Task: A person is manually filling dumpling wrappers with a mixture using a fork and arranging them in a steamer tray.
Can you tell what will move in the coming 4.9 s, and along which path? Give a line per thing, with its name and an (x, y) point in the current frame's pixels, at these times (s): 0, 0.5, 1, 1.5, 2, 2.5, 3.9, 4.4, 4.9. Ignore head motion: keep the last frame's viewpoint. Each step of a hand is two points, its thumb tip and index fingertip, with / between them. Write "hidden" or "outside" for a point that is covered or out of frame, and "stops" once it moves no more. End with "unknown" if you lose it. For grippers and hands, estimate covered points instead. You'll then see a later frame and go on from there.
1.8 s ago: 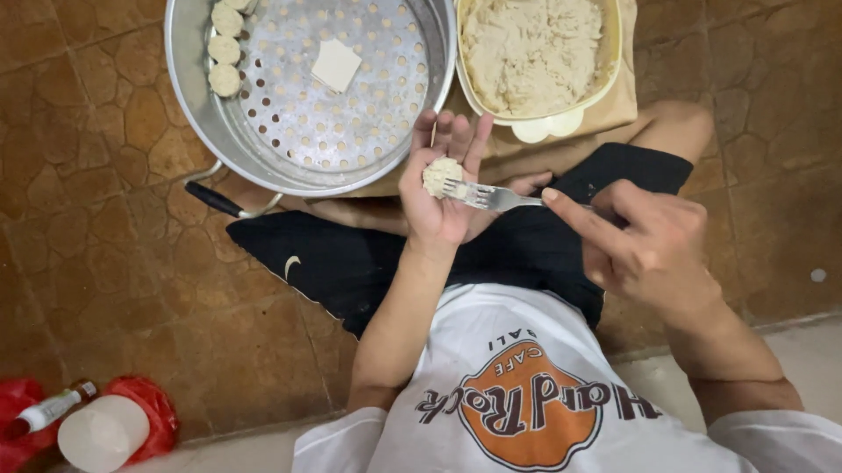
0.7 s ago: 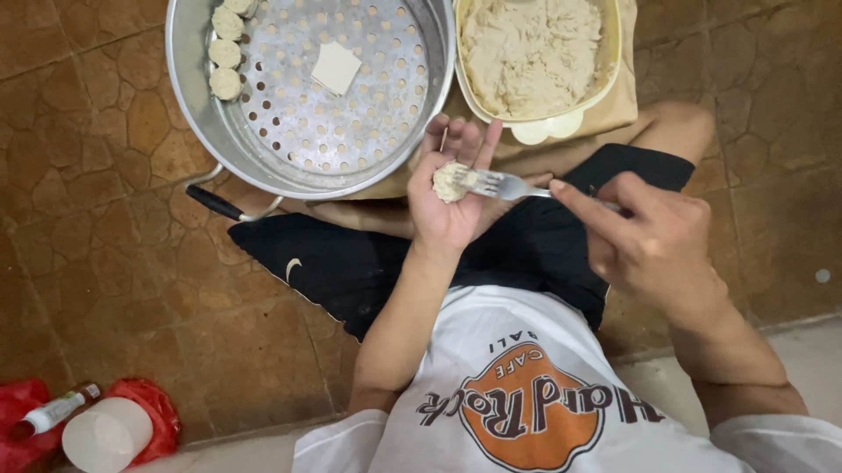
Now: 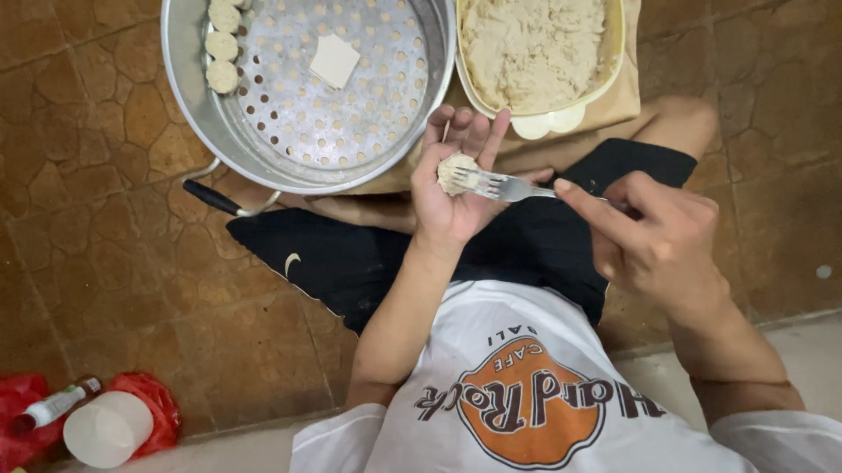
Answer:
metal fork: (537, 192) (525, 200) (542, 189) (531, 187) (518, 190) (543, 191) (548, 195) (535, 193) (520, 202)
left hand: (459, 142)/(444, 113) (447, 141)/(432, 107) (450, 145)/(469, 100) (449, 141)/(446, 113) (452, 139)/(446, 116) (445, 145)/(444, 116) (456, 155)/(456, 98) (450, 148)/(442, 110) (448, 149)/(437, 120)
right hand: (607, 211)/(561, 182) (589, 218)/(543, 189) (604, 208)/(564, 176) (593, 209)/(546, 176) (580, 211)/(530, 182) (602, 215)/(560, 184) (612, 216)/(569, 184) (595, 216)/(553, 185) (582, 217)/(537, 198)

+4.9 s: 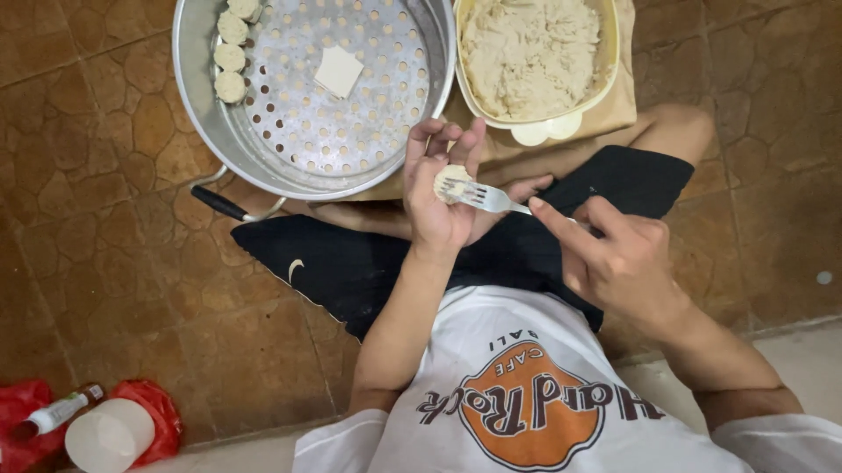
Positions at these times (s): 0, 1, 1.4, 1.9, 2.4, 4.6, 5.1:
metal fork: (517, 206) (528, 199) (540, 194) (541, 190) (553, 178) (627, 74) (627, 74)
left hand: (446, 155)/(435, 126) (441, 142)/(437, 101) (445, 153)/(431, 114) (449, 156)/(435, 116) (442, 150)/(434, 113) (327, 152)/(328, 121) (337, 147)/(342, 118)
right hand: (577, 221)/(533, 202) (589, 213)/(545, 188) (594, 218)/(556, 185) (604, 210)/(561, 179) (609, 193)/(574, 167) unknown

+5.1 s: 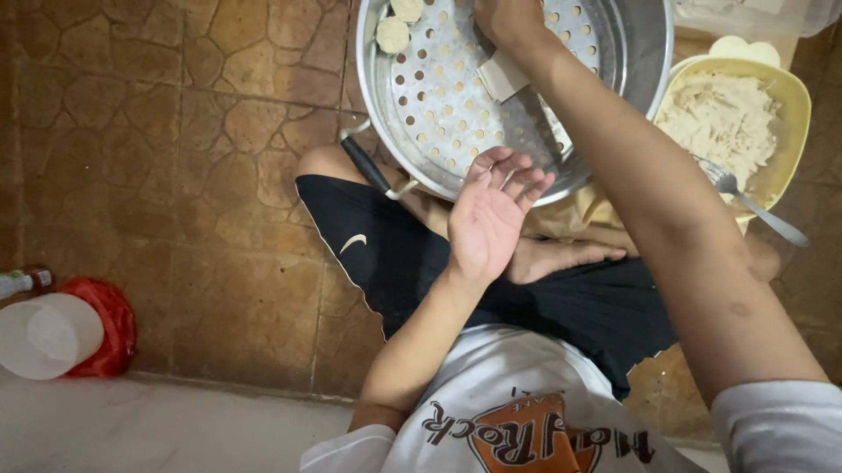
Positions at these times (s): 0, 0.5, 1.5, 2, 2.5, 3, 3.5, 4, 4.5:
metal fork: (747, 201) (747, 201) (747, 201) (747, 201) (726, 205) (774, 167) (753, 171) (739, 176) (737, 179)
square dumpling wrapper: (504, 74) (504, 74) (529, 56) (610, 221) (639, 211) (626, 212) stops
left hand: (484, 175)/(502, 151) (481, 184)/(497, 160) (497, 191)/(519, 161) (608, 208)/(625, 173) (641, 200)/(659, 177) (628, 200)/(645, 183) stops

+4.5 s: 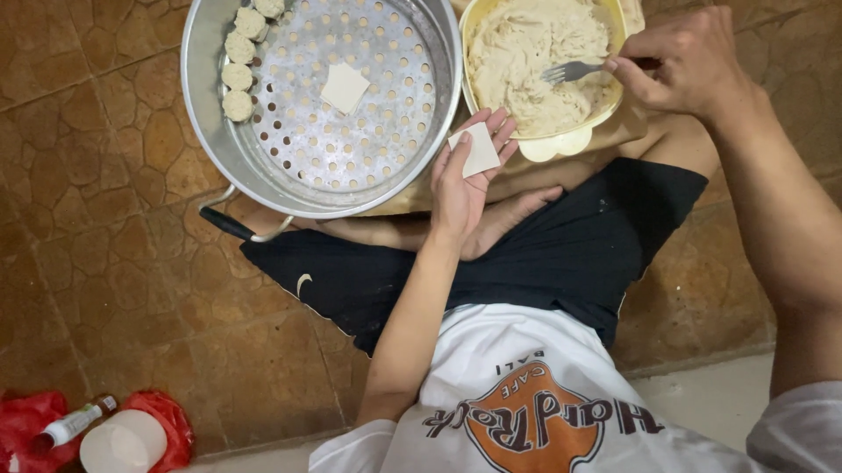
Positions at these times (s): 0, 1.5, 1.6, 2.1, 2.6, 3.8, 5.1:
metal fork: (605, 66) (626, 65) (638, 58) (556, 137) (555, 138) (550, 147) (571, 141)
left hand: (469, 139)/(487, 112) (471, 140)/(490, 114) (470, 141)/(490, 113) (462, 141)/(489, 105) (462, 150)/(494, 118) (479, 168)/(500, 152) (480, 164)/(512, 155)
right hand: (618, 53)/(625, 59) (629, 60)/(638, 76) (636, 56)/(644, 71) (578, 130)/(578, 134) (580, 127)/(575, 131) (596, 132)/(582, 130) (620, 124)/(589, 113)

